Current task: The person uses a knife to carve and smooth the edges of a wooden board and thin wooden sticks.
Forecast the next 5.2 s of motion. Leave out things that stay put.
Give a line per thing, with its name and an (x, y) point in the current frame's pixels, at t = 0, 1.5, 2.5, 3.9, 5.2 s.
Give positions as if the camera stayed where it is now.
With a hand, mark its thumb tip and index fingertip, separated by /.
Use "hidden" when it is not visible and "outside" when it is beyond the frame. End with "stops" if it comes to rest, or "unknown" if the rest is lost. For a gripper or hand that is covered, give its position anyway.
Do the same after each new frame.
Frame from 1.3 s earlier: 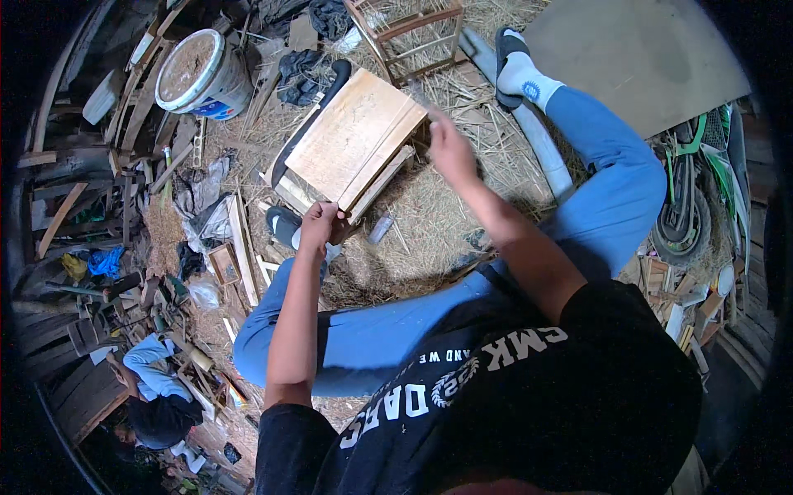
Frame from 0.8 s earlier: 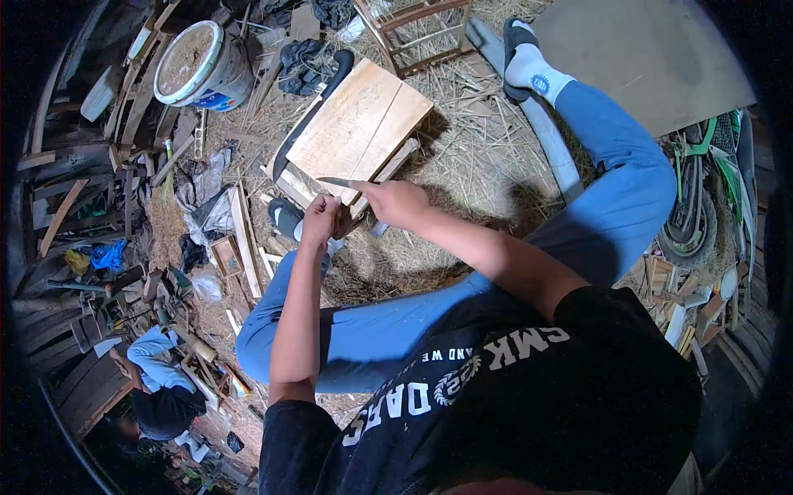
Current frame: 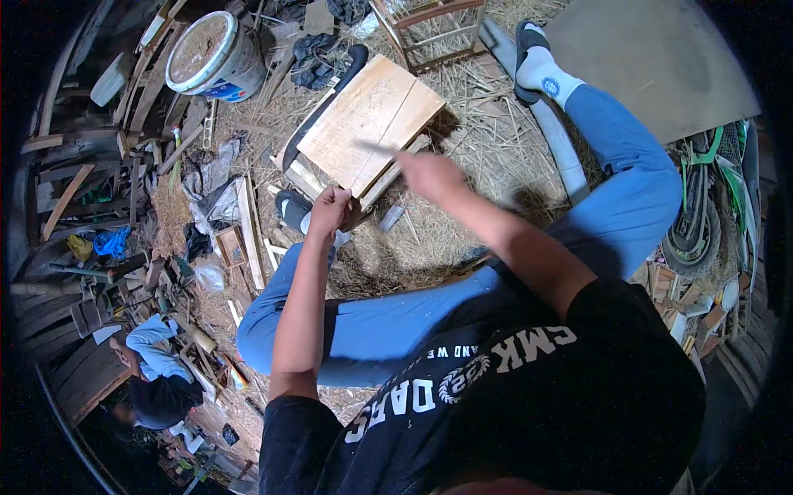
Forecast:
black-handled knife: (389, 152) (390, 149) (400, 138) (443, 98) (403, 125)
right hand: (407, 163)/(393, 147) (414, 156)/(397, 141) (425, 144)/(413, 133) (460, 111)/(454, 97) (422, 138)/(411, 126)

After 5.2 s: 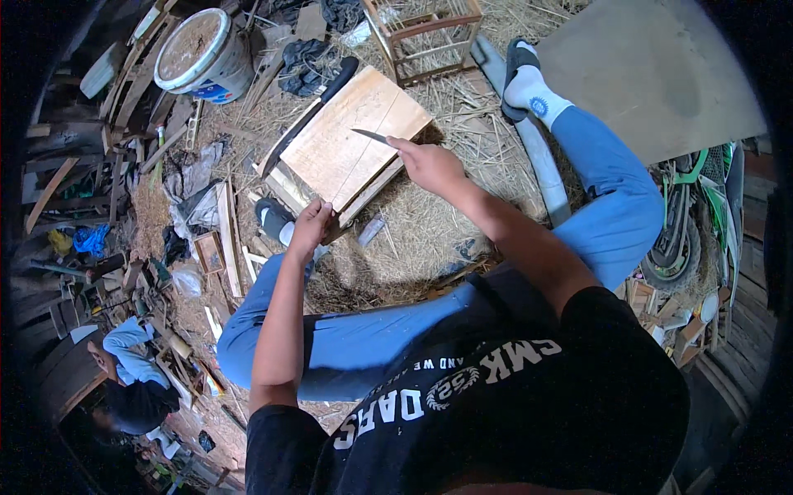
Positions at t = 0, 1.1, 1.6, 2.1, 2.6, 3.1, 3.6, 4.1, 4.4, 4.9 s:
black-handled knife: (387, 140) (372, 152) (375, 151) (373, 154) (376, 152) (374, 155) (380, 148) (388, 143) (415, 110) (475, 94)
thin wooden stick: (364, 148) (365, 146) (364, 147) (364, 145) (363, 148) (364, 147) (361, 147) (363, 147) (363, 150) (348, 137)
left hand: (330, 202)/(329, 215) (329, 202)/(327, 212) (330, 202)/(329, 215) (330, 201)/(331, 214) (330, 203)/(333, 216) (331, 201)/(334, 213) (330, 201)/(332, 213) (329, 201)/(331, 214) (330, 200)/(331, 213) (306, 183)/(311, 188)
right hand: (405, 155)/(394, 141) (391, 166)/(379, 153) (393, 168)/(378, 154) (393, 170)/(380, 158) (397, 165)/(385, 153) (396, 167)/(383, 154) (409, 153)/(397, 139) (416, 145)/(404, 130) (427, 135)/(413, 121) (461, 93)/(461, 90)

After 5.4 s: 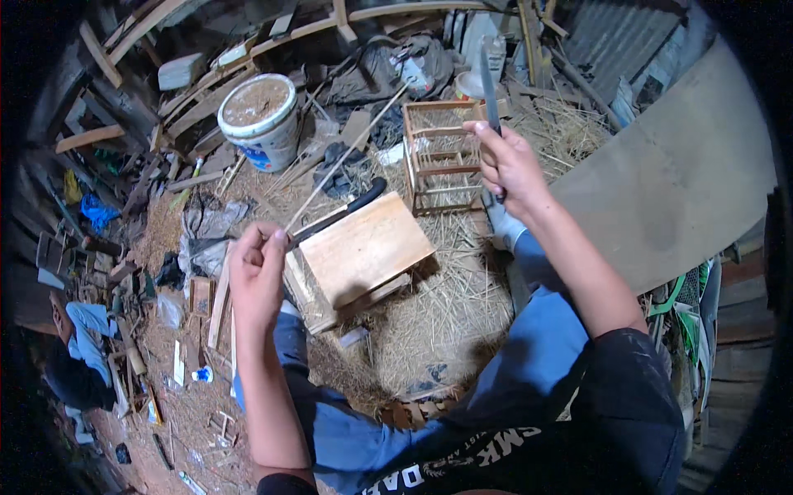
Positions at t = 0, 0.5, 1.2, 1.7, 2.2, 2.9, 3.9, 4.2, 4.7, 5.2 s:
black-handled knife: (492, 111) (581, 130) (551, 128) (475, 157) (479, 165) (459, 172) (395, 239) (385, 242) (411, 210) (402, 223)
thin wooden stick: (347, 155) (465, 185) (443, 197) (417, 217) (418, 221) (416, 212) (408, 199) (400, 203) stops
left hand: (283, 233)/(287, 243) (366, 236)/(367, 244) (363, 240)/(358, 236) (391, 248)/(389, 250) (389, 255)/(385, 257) (382, 252)/(381, 255) (380, 251)/(386, 245) (380, 249)/(388, 253) stops
right hand: (484, 128)/(470, 133) (560, 133)/(545, 131) (529, 133)/(521, 138) (456, 177)/(443, 180) (453, 187)/(444, 185) (468, 190)/(447, 166) (414, 249)/(432, 234) (413, 244)/(433, 231) (425, 233)/(443, 225) (410, 247)/(434, 234)

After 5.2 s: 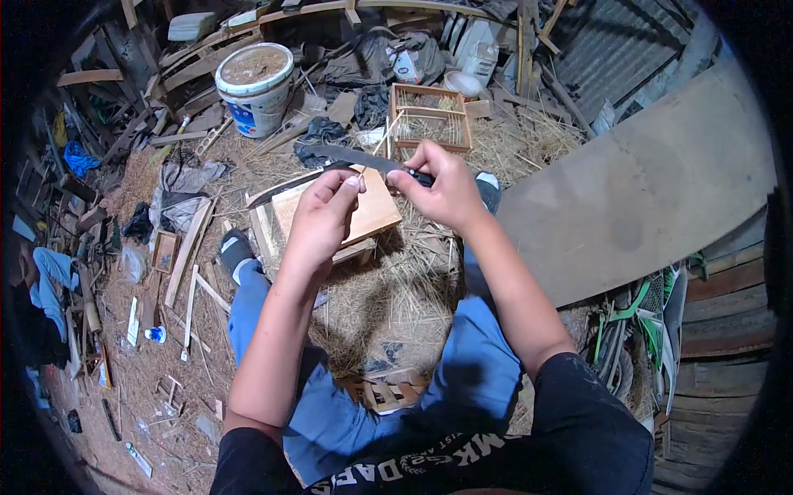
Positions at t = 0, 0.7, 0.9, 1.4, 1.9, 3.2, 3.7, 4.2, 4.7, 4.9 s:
black-handled knife: (378, 163) (375, 160) (357, 184) (350, 191) (349, 190) (411, 134) (349, 178) (342, 186) (394, 134) (370, 149)
thin wooden stick: (382, 142) (366, 139) (368, 142) (367, 151) (360, 151) (365, 142) (357, 145) (355, 146) (344, 138) (342, 137)
left hand: (353, 182)/(359, 189) (345, 180)/(351, 190) (344, 184)/(351, 193) (343, 190)/(346, 198) (345, 187)/(345, 196) (342, 181)/(348, 193) (336, 185)/(344, 191) (335, 184)/(339, 193) (325, 175)/(331, 184) (325, 173)/(331, 182)
right hand: (382, 185)/(406, 179) (393, 175)/(413, 172) (373, 192)/(396, 183) (377, 192)/(398, 186) (371, 193)/(394, 185) (413, 138)/(424, 148) (366, 187)/(387, 180) (359, 190)/(382, 182) (395, 145)/(412, 156) (381, 158)/(395, 160)

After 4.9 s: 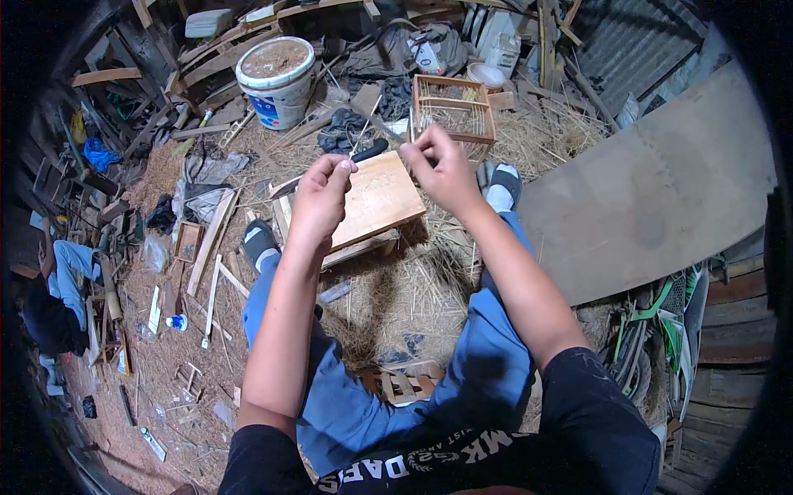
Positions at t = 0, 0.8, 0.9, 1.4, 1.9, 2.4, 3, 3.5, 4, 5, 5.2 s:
black-handled knife: (394, 139) (365, 167) (395, 132) (378, 148) (405, 119) (370, 156) (375, 158) (394, 143) (440, 122) (448, 117) (446, 117)
thin wooden stick: (365, 126) (378, 137) (385, 136) (380, 133) (380, 137) (378, 134) (374, 138) (378, 139) (379, 141) (390, 143) (396, 146)
left hand: (349, 162)/(355, 170) (357, 167)/(364, 176) (361, 167)/(368, 176) (359, 165)/(365, 175) (358, 169)/(363, 179) (357, 168)/(362, 178) (351, 171)/(357, 182) (354, 169)/(360, 181) (355, 171)/(360, 183) (359, 175)/(361, 181) (365, 178)/(366, 183)
right hand: (405, 147)/(420, 150) (382, 174)/(407, 169) (395, 156)/(420, 155) (386, 166)/(409, 161) (407, 141)/(427, 147) (381, 171)/(406, 165) (389, 166)/(412, 161) (400, 157)/(420, 157) (439, 128)/(453, 141) (431, 126)/(431, 139) (425, 130)/(427, 139)

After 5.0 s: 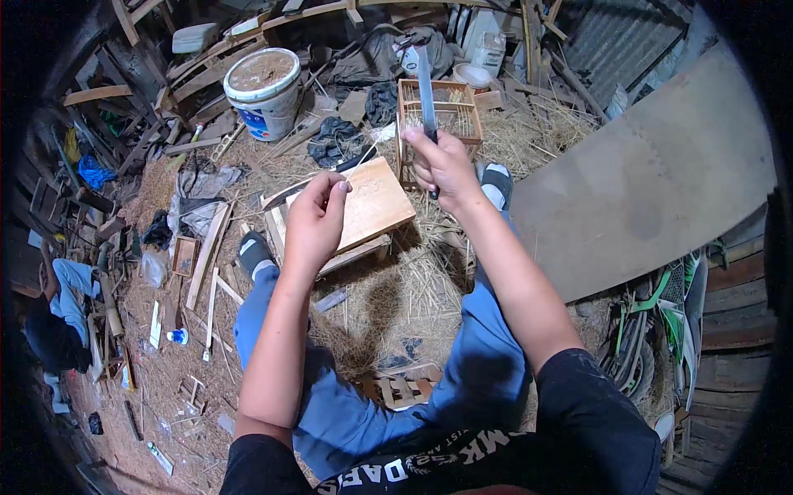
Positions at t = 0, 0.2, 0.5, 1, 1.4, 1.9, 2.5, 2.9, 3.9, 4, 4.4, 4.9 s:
black-handled knife: (429, 120) (426, 120) (433, 120) (420, 125) (414, 141) (381, 159) (379, 171) (379, 172) (376, 175) (381, 167) (378, 174) (383, 167)
thin wooden stick: (373, 150) (378, 153) (387, 162) (381, 165) (373, 164) (361, 170) (368, 169) (367, 172) stops
left hand: (344, 184)/(346, 190) (350, 186)/(351, 191) (360, 192)/(358, 195) (368, 188)/(372, 197) (361, 186)/(368, 196) (355, 192)/(363, 195) (357, 196)/(369, 181) (356, 196)/(366, 182) (360, 198)/(370, 193) stops
right hand: (412, 131)/(414, 143) (406, 135)/(409, 144) (410, 134)/(413, 141) (398, 144)/(396, 150) (407, 150)/(399, 148) (393, 175)/(388, 140) (389, 187)/(384, 137) (390, 186)/(383, 142) (388, 187)/(382, 145) (391, 185)/(384, 146) (389, 187)/(383, 154) (395, 176)/(396, 133)

